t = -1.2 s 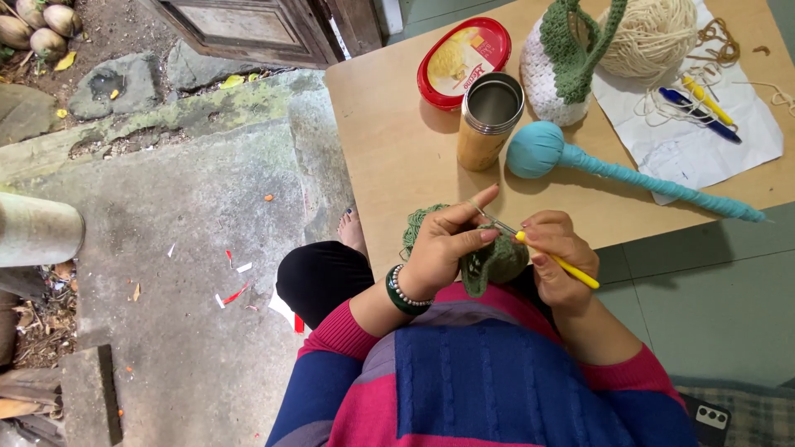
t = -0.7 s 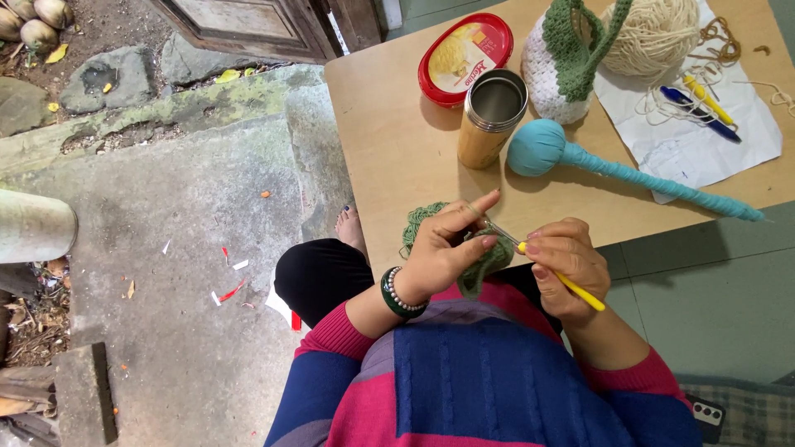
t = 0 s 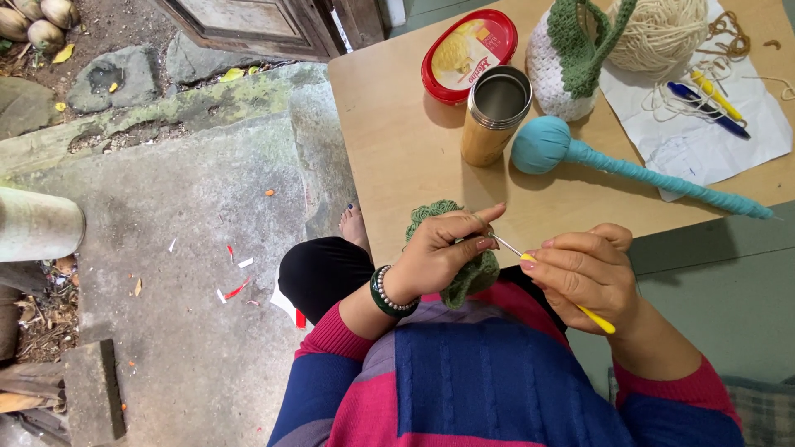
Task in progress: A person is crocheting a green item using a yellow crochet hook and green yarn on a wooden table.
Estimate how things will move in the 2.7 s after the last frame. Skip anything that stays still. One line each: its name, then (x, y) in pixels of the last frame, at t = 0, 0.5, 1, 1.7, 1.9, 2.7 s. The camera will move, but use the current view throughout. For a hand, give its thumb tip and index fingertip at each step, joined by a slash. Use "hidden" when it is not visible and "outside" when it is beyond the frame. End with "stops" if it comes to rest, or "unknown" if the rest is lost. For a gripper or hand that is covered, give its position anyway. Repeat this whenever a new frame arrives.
yellow crochet hook: (555, 282) (555, 260) (545, 237) (538, 260) (538, 270) (556, 256)
green crochet piece: (467, 269) (494, 263) (487, 246) (479, 258) (470, 266) (471, 268)
left hand: (493, 241)/(501, 209) (504, 237)/(505, 193) (498, 218)/(487, 181) (493, 234)/(491, 197) (485, 238)/(490, 215) (494, 249)/(498, 250)
right hand: (536, 274)/(524, 268) (544, 256)/(531, 242) (545, 231)/(530, 222) (524, 277)/(516, 260) (523, 276)/(512, 266) (548, 257)/(530, 247)

